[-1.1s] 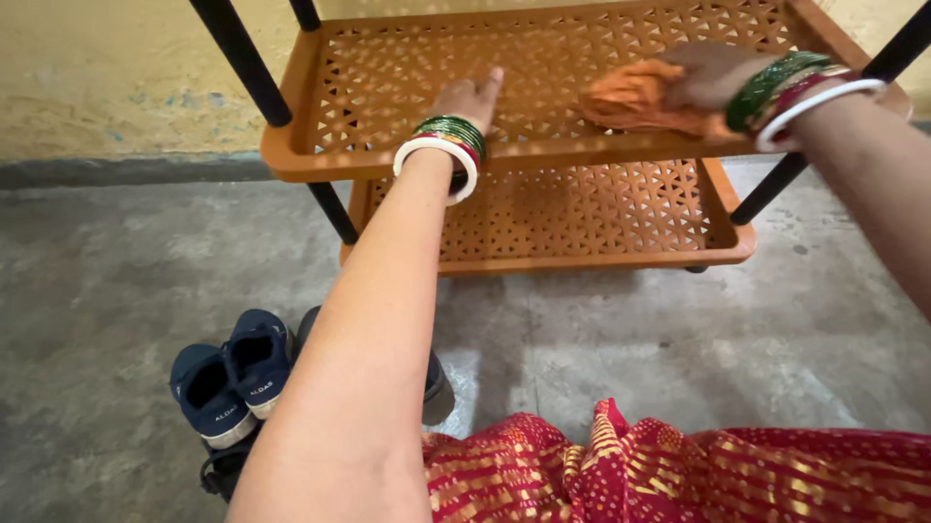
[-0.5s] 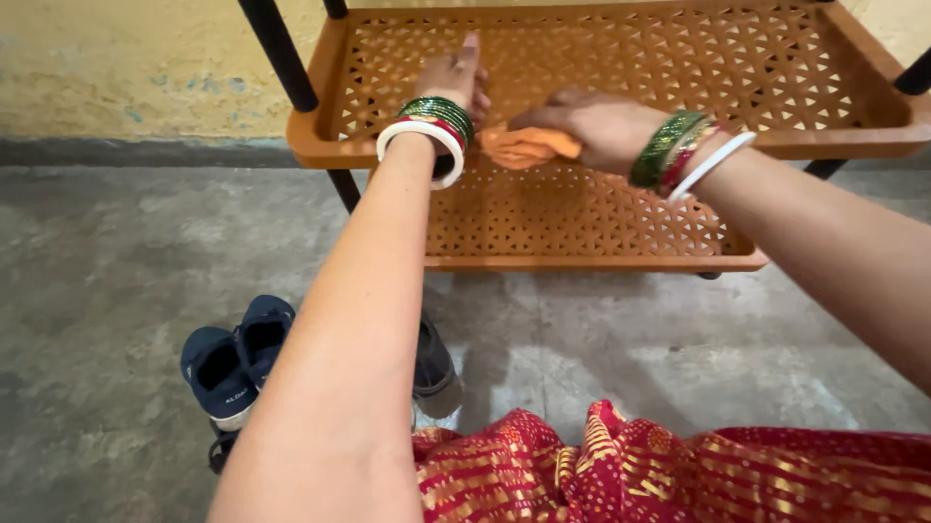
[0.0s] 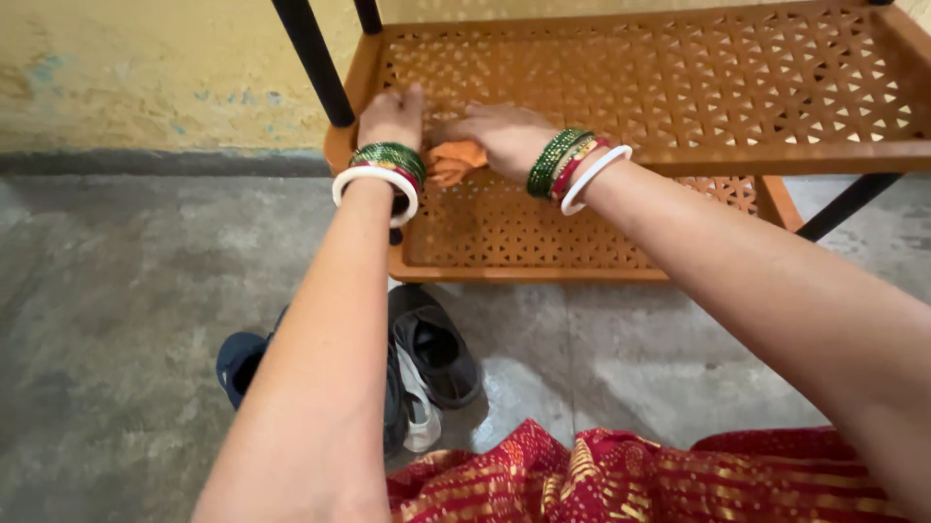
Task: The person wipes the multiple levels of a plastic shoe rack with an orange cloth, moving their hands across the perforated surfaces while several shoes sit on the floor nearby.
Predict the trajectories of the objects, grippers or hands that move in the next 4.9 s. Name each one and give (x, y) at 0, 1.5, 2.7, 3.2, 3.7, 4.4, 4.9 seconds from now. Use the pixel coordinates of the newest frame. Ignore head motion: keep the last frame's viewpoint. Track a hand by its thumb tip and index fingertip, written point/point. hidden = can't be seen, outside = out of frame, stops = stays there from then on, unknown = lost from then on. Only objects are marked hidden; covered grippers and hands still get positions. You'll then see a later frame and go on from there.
orange cloth: (455, 160) (586, 74) (716, 20) (860, 71) (697, 136) (706, 125) (599, 120)
left hand: (418, 79)/(413, 104) (599, 134)/(577, 120) (593, 133)/(579, 121) (585, 127)/(572, 118) (605, 103)/(579, 126) (606, 122)/(567, 145) (475, 127)/(443, 136)
right hand: (480, 145)/(435, 132) (593, 87)/(565, 79) (688, 40)/(724, 11) (851, 91)/(847, 67) (729, 146)/(714, 120) (742, 142)/(733, 118) (630, 144)/(637, 124)

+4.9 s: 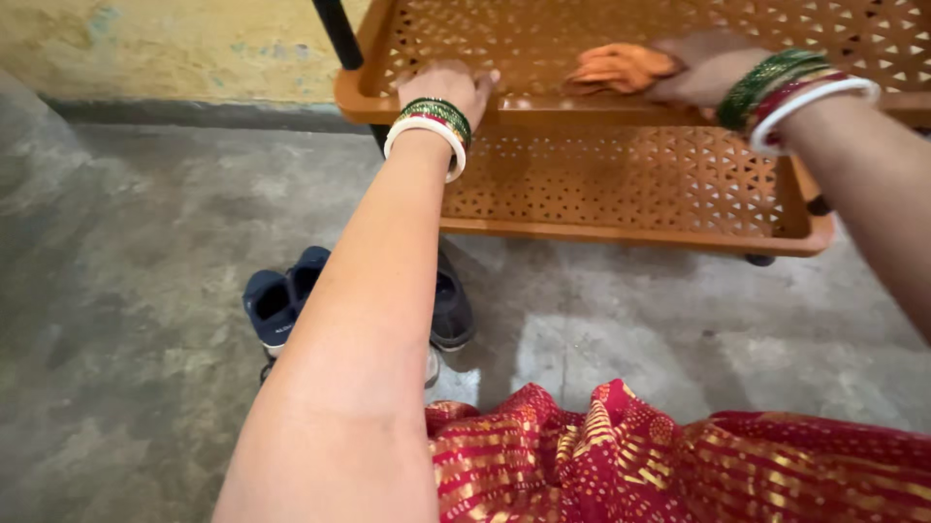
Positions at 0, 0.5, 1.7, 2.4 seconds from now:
orange cloth: (620, 68) (486, 101) (462, 339) (486, 288)
black shoe: (451, 302) (451, 302) (447, 297) (460, 275)
left hand: (494, 72)/(462, 83) (434, 130)/(423, 107) (445, 210)/(449, 204) (443, 211)/(445, 206)
right hand: (650, 94)/(659, 74) (513, 112)/(502, 81) (462, 355)/(459, 331) (498, 274)/(486, 269)

